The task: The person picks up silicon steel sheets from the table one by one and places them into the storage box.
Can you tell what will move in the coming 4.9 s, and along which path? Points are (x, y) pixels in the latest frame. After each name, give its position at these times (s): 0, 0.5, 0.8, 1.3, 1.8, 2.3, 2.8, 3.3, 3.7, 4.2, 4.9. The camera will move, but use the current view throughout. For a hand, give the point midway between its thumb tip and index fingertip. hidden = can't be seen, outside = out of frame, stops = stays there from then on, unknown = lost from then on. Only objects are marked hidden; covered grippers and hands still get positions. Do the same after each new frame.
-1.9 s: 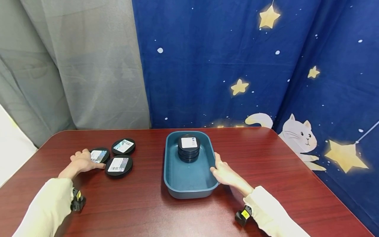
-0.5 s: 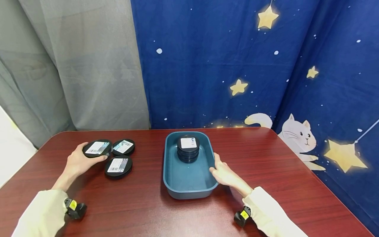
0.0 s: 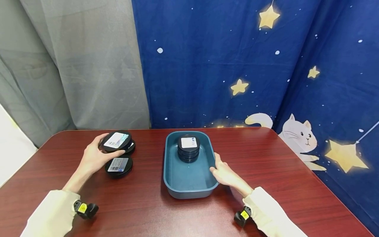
black round steel sheet with label: (116, 141) (143, 143) (161, 150) (181, 160) (191, 167) (195, 173) (196, 174) (194, 176) stops
left hand: (110, 142) (139, 144) (158, 151) (177, 160) (187, 167) (191, 173) (191, 174) (187, 179) (185, 181) (189, 174) (169, 150)

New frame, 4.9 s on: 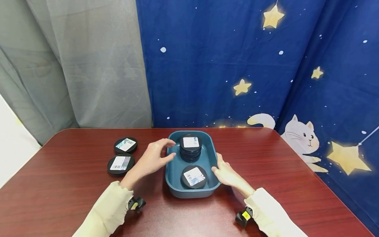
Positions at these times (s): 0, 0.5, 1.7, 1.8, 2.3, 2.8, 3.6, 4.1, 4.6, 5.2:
black round steel sheet with label: (121, 165) (121, 165) (121, 165) (121, 165) (121, 164) (122, 164) (122, 164) (121, 164) (124, 163) (134, 159)
left hand: (171, 150) (144, 147) (112, 159) (112, 161) (118, 169) (117, 168) (116, 168) (116, 168) (120, 165) (130, 160)

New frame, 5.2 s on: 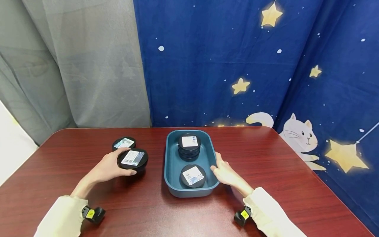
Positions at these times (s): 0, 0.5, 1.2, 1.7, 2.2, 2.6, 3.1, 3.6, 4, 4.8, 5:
black round steel sheet with label: (133, 159) (145, 156) (166, 157) (180, 161) (189, 165) (191, 169) (193, 171) stops
left hand: (129, 160) (141, 157) (162, 159) (176, 162) (184, 166) (187, 169) (189, 172) stops

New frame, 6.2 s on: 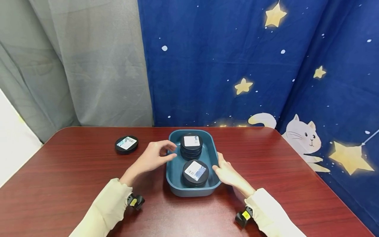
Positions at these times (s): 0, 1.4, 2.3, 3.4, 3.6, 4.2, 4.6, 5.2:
black round steel sheet with label: (127, 144) (127, 144) (127, 143) (128, 144) (127, 144) (127, 142) (132, 139) (152, 138)
left hand: (173, 152) (121, 140) (121, 145) (122, 147) (121, 148) (121, 142) (125, 139) (147, 140)

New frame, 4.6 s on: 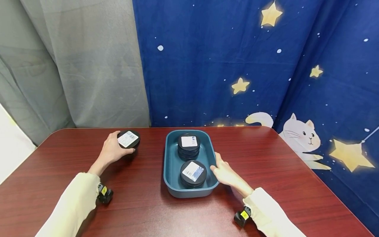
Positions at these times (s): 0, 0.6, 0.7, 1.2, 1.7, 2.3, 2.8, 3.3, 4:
black round steel sheet with label: (128, 140) (148, 139) (152, 140) (168, 148) (181, 155) (191, 163) (195, 168) (195, 169) hidden
left hand: (122, 140) (143, 140) (147, 141) (164, 149) (177, 156) (187, 164) (192, 169) (191, 170) unknown

